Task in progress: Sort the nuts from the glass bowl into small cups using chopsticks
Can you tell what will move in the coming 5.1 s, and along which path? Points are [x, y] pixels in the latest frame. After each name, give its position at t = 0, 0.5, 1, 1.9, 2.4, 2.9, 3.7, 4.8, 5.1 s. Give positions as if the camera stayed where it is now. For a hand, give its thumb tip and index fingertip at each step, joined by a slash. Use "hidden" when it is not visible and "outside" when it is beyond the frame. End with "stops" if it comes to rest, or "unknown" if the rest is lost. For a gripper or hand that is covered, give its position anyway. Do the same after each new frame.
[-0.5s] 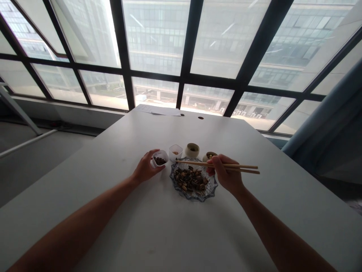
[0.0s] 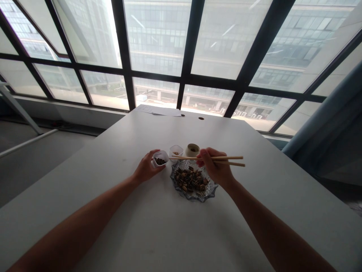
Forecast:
pair of wooden chopsticks: [207, 159] [222, 168] [225, 167] [226, 169] [225, 168] [226, 166] [227, 166] [220, 173] [232, 168]
right hand: [201, 150]/[197, 161] [213, 158]/[211, 170] [214, 159]/[213, 170] [213, 165]/[217, 175] [214, 163]/[217, 174] [218, 159]/[215, 168] [220, 157]/[217, 167] [212, 163]/[209, 175] [224, 157]/[220, 169]

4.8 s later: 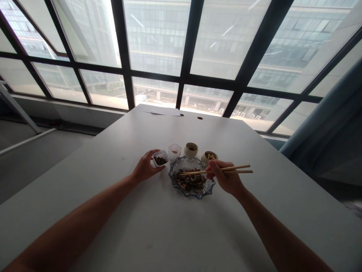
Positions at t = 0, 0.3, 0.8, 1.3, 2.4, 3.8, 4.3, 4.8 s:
pair of wooden chopsticks: [217, 171] [229, 166] [216, 172] [215, 172] [218, 163] [262, 157] [249, 156] [232, 171]
left hand: [164, 165]/[160, 152] [164, 165]/[159, 150] [164, 164]/[158, 149] [162, 162]/[156, 148] [174, 157]/[169, 142] [212, 165]/[213, 147] [210, 163]/[211, 144] [172, 147]/[169, 139]
right hand: [209, 161]/[206, 173] [221, 155]/[217, 167] [205, 166]/[208, 178] [205, 166]/[206, 176] [220, 151]/[212, 162] [260, 143]/[247, 156] [246, 145]/[237, 157] [224, 159]/[222, 174]

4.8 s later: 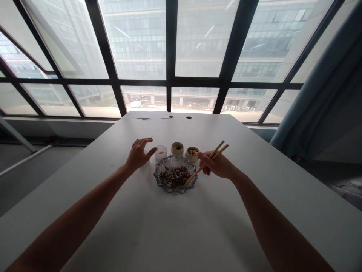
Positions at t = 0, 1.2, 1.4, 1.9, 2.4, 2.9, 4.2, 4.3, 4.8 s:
pair of wooden chopsticks: [206, 163] [201, 160] [203, 157] [185, 160] [195, 158] [201, 165] [188, 165] stops
left hand: [156, 148]/[154, 142] [150, 164]/[143, 154] [150, 164]/[143, 152] [151, 165]/[146, 152] stops
right hand: [197, 153]/[201, 168] [195, 151]/[194, 159] [202, 147]/[198, 156] [182, 150]/[178, 158] [189, 146]/[186, 159] [191, 157]/[191, 167] [179, 160]/[183, 171] stops

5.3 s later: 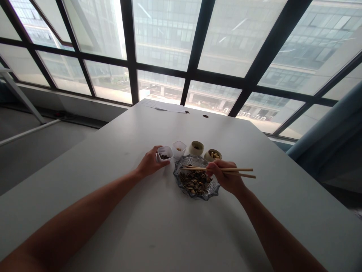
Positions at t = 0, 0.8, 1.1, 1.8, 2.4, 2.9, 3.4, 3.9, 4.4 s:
pair of wooden chopsticks: [219, 170] [223, 164] [236, 158] [247, 156] [249, 158] [230, 164] [231, 160] [229, 158] [232, 157]
left hand: [168, 162]/[164, 148] [168, 161]/[162, 146] [174, 153]/[164, 136] [198, 152]/[201, 141] [201, 153]/[200, 143] [199, 150]/[193, 137] [167, 161]/[161, 145] [165, 162]/[164, 147] [171, 155]/[163, 140]
right hand: [210, 164]/[208, 174] [223, 154]/[215, 163] [236, 148]/[226, 157] [246, 146]/[235, 154] [246, 147]/[235, 158] [224, 154]/[219, 165] [236, 145]/[226, 158] [237, 146]/[225, 156] [241, 145]/[227, 155]

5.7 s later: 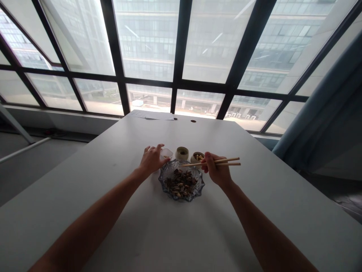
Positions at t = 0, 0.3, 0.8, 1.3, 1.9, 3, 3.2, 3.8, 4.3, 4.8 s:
pair of wooden chopsticks: [210, 163] [207, 165] [208, 165] [206, 166] [207, 166] [206, 166] [207, 166] [210, 159] [213, 160] [216, 169]
clear plastic cup of pale nuts: [166, 155] [167, 155] [167, 155] [167, 155] [167, 155] [167, 155] [167, 155] [167, 155] [167, 155] [173, 149]
left hand: [169, 159]/[165, 146] [170, 158]/[165, 146] [159, 166]/[153, 152] [156, 165]/[152, 151] [156, 166]/[151, 152] [155, 164]/[149, 152] [155, 164]/[149, 152] [154, 164]/[149, 152] [169, 158]/[165, 145] [172, 156]/[175, 141]
right hand: [206, 153]/[201, 164] [200, 157]/[199, 168] [200, 157]/[200, 169] [199, 158]/[199, 169] [199, 158]/[200, 169] [197, 159]/[200, 171] [198, 158]/[200, 171] [211, 146]/[206, 158] [213, 149]/[205, 159] [214, 160]/[204, 164]

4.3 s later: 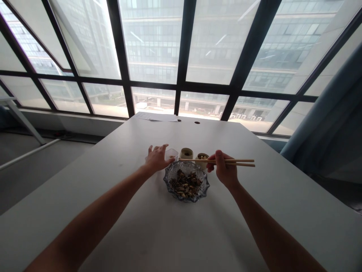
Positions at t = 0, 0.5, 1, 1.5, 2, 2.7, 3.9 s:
pair of wooden chopsticks: [217, 161] [220, 170] [217, 164] [212, 167] [224, 170] [206, 173] [207, 169]
clear plastic cup of pale nuts: [172, 156] [177, 151] [172, 153] stops
left hand: [173, 159]/[169, 146] [176, 157]/[179, 142] [176, 156]/[172, 142] [168, 159]/[162, 147] [160, 167]/[150, 150] [160, 168]/[154, 154] [161, 169]/[155, 156]
right hand: [217, 150]/[209, 160] [218, 160]/[208, 165] [210, 154]/[205, 165] [203, 159]/[205, 171] [208, 162]/[217, 177] [197, 163]/[200, 177] [195, 164]/[201, 174]

